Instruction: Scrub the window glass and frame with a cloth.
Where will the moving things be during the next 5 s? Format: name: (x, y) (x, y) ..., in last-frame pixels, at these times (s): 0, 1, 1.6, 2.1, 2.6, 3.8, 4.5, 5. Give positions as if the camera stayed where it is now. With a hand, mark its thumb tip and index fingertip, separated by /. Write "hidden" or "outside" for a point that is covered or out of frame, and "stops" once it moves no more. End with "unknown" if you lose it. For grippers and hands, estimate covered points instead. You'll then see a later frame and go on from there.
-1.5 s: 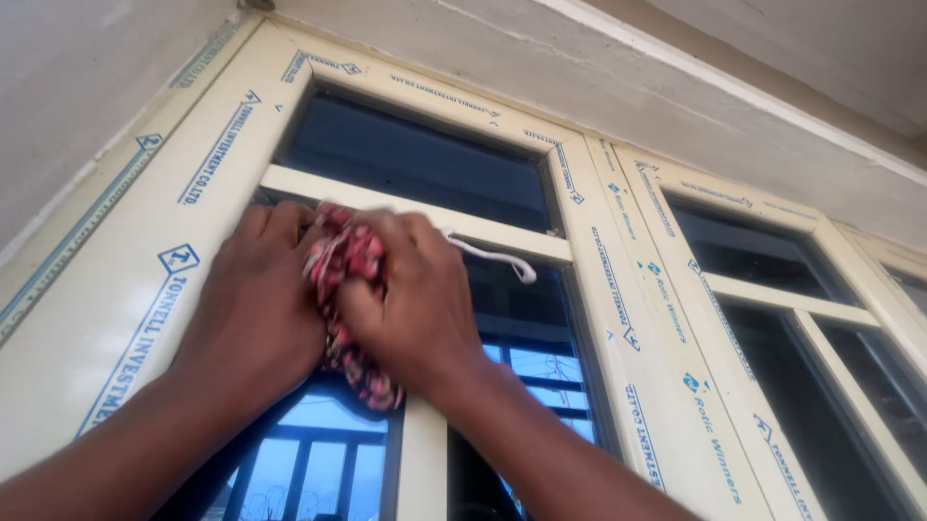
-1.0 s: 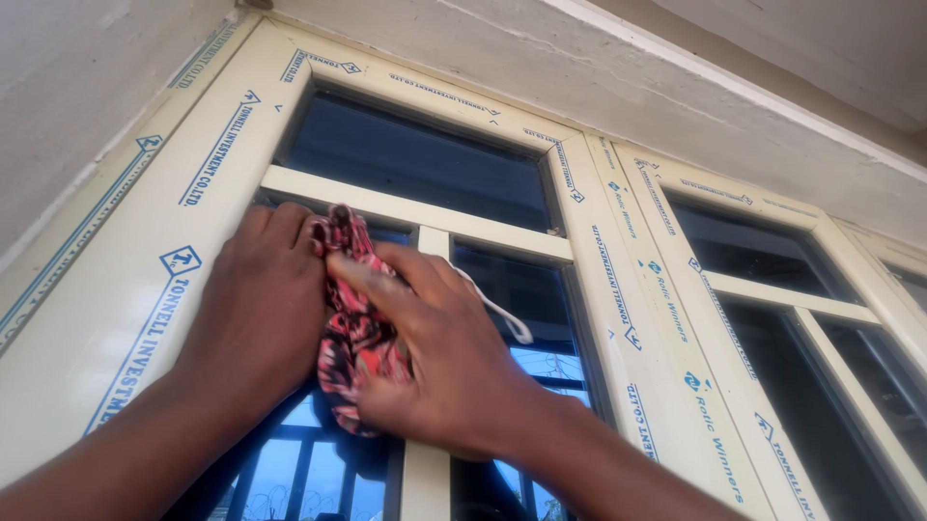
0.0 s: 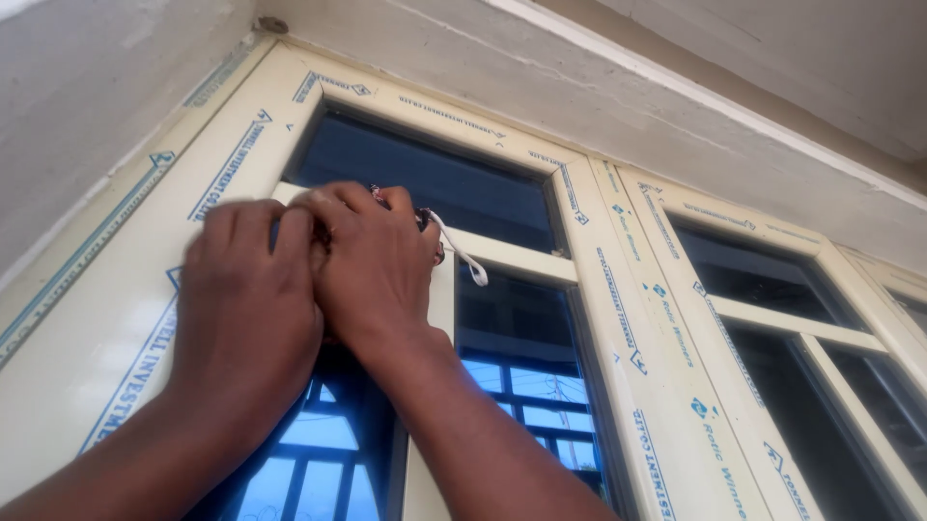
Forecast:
pink and black patterned cloth: (384, 224) (426, 276) (385, 280) (396, 291) (403, 251) (418, 285) (435, 281) (441, 261)
left hand: (301, 263)/(303, 227) (325, 291)/(318, 277) (313, 290)/(291, 290) (326, 273)/(315, 215) (332, 248)/(316, 214) (339, 256)/(314, 213) stops
right hand: (313, 231)/(314, 211) (442, 262)/(439, 245) (371, 260)/(381, 248) (373, 300)/(364, 261) (358, 240)/(388, 218) (353, 270)/(404, 249) (402, 255)/(436, 243) (405, 234)/(433, 219)

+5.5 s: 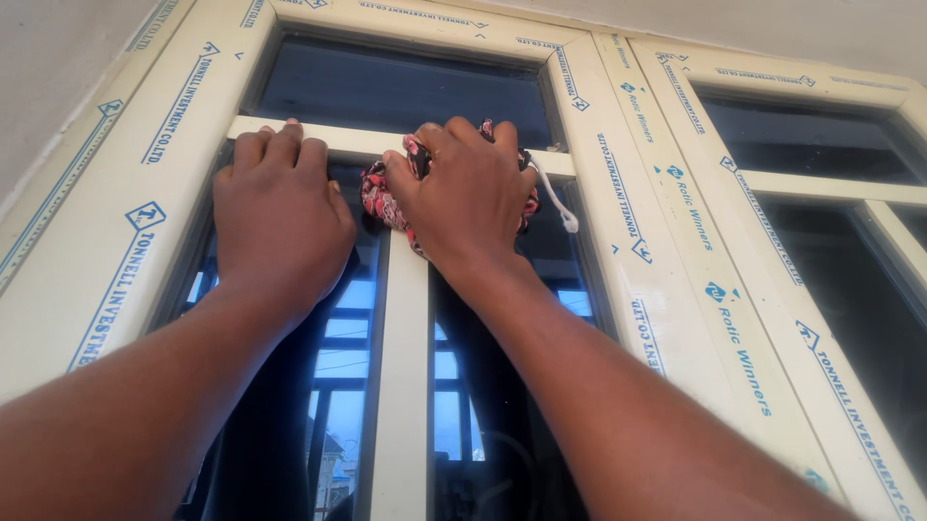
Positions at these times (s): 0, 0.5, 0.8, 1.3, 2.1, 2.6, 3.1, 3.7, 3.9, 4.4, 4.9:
pink and black patterned cloth: (427, 188) (418, 233) (437, 200) (437, 224) (446, 226) (464, 199) (456, 210) (455, 202) (454, 202) (460, 210) (459, 221)
left hand: (327, 186)/(309, 148) (328, 189)/(310, 152) (327, 200)/(312, 163) (333, 196)/(315, 160) (339, 201)/(319, 158) (345, 206)/(324, 164) (346, 212)/(328, 167) (345, 211)/(331, 167) (347, 213)/(330, 167) (342, 209)/(326, 170) (335, 215)/(323, 178)
right hand: (396, 157)/(426, 137) (380, 209)/(408, 191) (410, 171)/(433, 162) (413, 193)/(437, 184) (426, 188)/(450, 177) (437, 162)/(461, 151) (428, 171)/(448, 163) (429, 170)/(450, 162) (427, 171)/(449, 162) (436, 170)/(454, 162) (439, 181)/(457, 167)

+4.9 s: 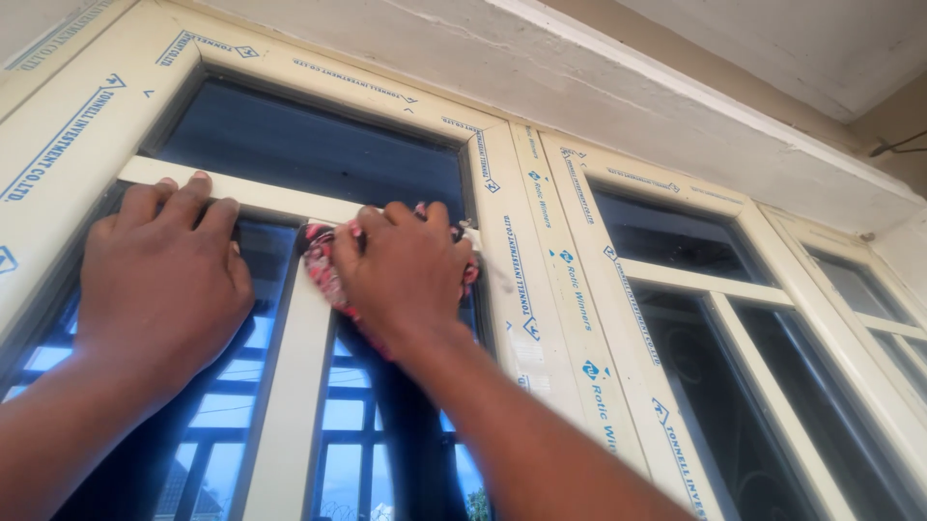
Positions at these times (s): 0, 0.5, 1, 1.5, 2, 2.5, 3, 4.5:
pink and black patterned cloth: (369, 272) (396, 288) (403, 293) (390, 304) (399, 300) (406, 304) (394, 316) (401, 315)
left hand: (229, 251)/(222, 209) (230, 251)/(211, 206) (231, 247)/(217, 204) (225, 245)/(216, 203) (230, 253)/(216, 207) (223, 251)/(211, 209) (223, 248)/(213, 207) (222, 247)/(209, 225)
right hand: (351, 230)/(374, 217) (372, 255)/(390, 250) (377, 257)/(397, 245) (368, 270)/(387, 257) (372, 271)/(392, 258) (376, 270)/(399, 261) (365, 282)/(387, 273) (390, 284)/(405, 273)

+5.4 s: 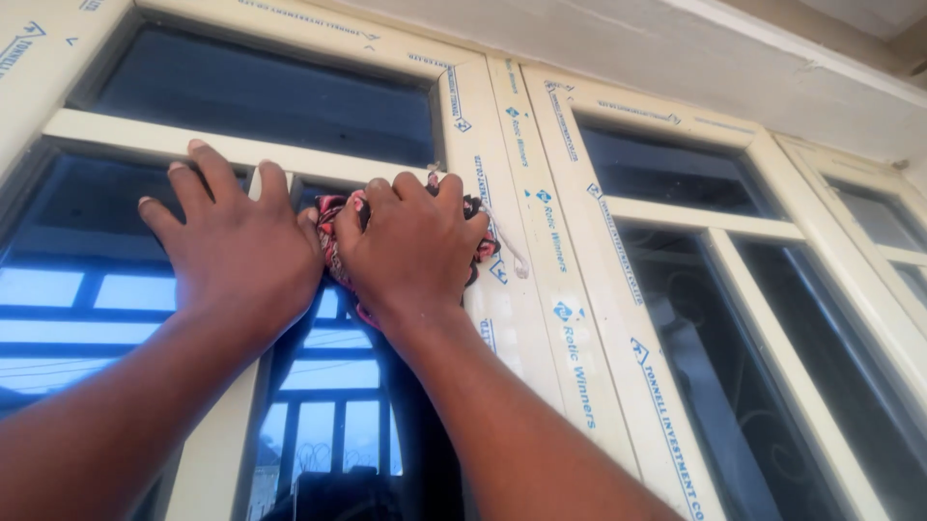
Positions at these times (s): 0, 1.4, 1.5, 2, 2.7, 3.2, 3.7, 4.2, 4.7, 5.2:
pink and black patterned cloth: (391, 239) (387, 247) (387, 241) (385, 245) (392, 258) (387, 264) (386, 275) (384, 281) (398, 308) (348, 451)
left hand: (301, 209)/(254, 160) (298, 214)/(257, 165) (298, 212)/(258, 163) (301, 219)/(259, 169) (303, 225)/(265, 179) (298, 233)/(267, 190) (302, 231)/(277, 204) (300, 233)/(278, 203) (321, 288)/(292, 227) (257, 438)/(233, 351)
right hand: (354, 206)/(376, 201) (348, 215)/(373, 204) (348, 210)/(375, 197) (346, 217)/(376, 201) (342, 232)/(370, 219) (338, 244)/(362, 227) (340, 245)/(365, 229) (339, 249)/(361, 231) (364, 276)/(387, 262) (310, 434)/(340, 414)

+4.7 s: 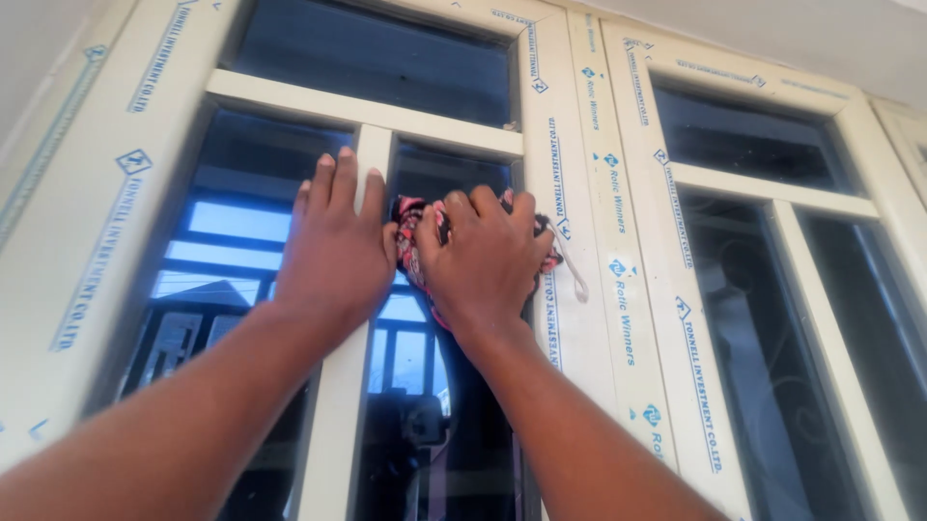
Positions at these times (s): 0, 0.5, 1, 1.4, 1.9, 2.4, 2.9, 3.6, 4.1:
pink and black patterned cloth: (456, 249) (411, 358) (394, 351) (395, 347) (407, 367) (430, 489) (431, 489) (429, 506) (441, 431)
left hand: (391, 224)/(369, 167) (339, 338)/(322, 267) (309, 387)/(289, 304) (309, 403)/(290, 312) (317, 472)/(287, 370) outside/(329, 418) outside/(326, 425) outside/(314, 427) outside/(314, 420)
right hand: (430, 217)/(450, 207) (383, 340)/(405, 328) (365, 337)/(387, 318) (357, 329)/(359, 314) (361, 345)/(369, 327) (372, 480)/(387, 454) (373, 502)/(379, 468) (356, 520)/(367, 496) (381, 417)/(394, 401)

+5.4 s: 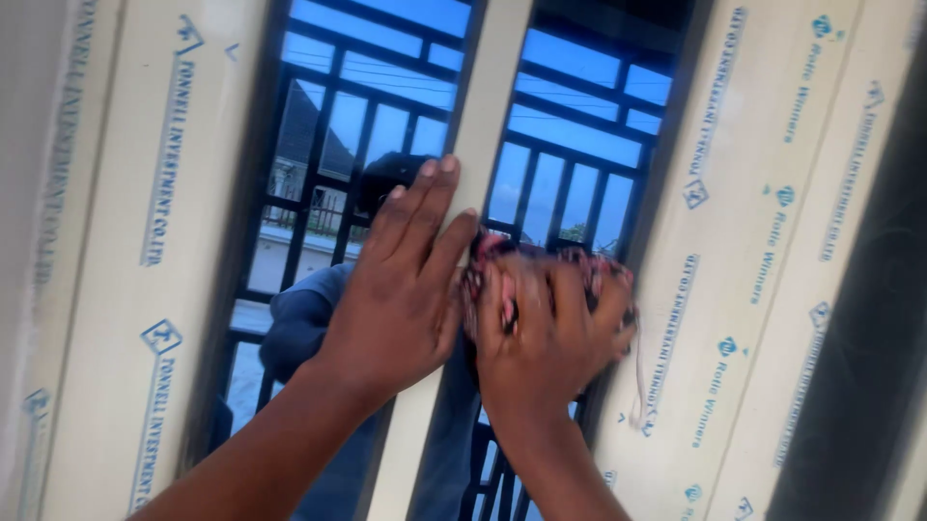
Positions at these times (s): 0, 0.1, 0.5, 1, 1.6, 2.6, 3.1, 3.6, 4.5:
pink and black patterned cloth: (543, 292) (532, 326) (560, 224) (560, 201) (572, 229) (716, 169) (788, 139) (717, 350) (734, 287)
left hand: (455, 273)/(470, 212) (453, 270)/(471, 209) (459, 257)/(480, 204) (450, 272)/(477, 212) (440, 283)/(463, 230) (718, 117)/(750, 62) (729, 137)/(757, 57) (725, 128)/(704, 58) (737, 72)/outside
right hand: (498, 265)/(508, 258) (480, 315)/(492, 304) (543, 191)/(561, 192) (567, 160)/(579, 169) (579, 184)/(608, 177) unknown

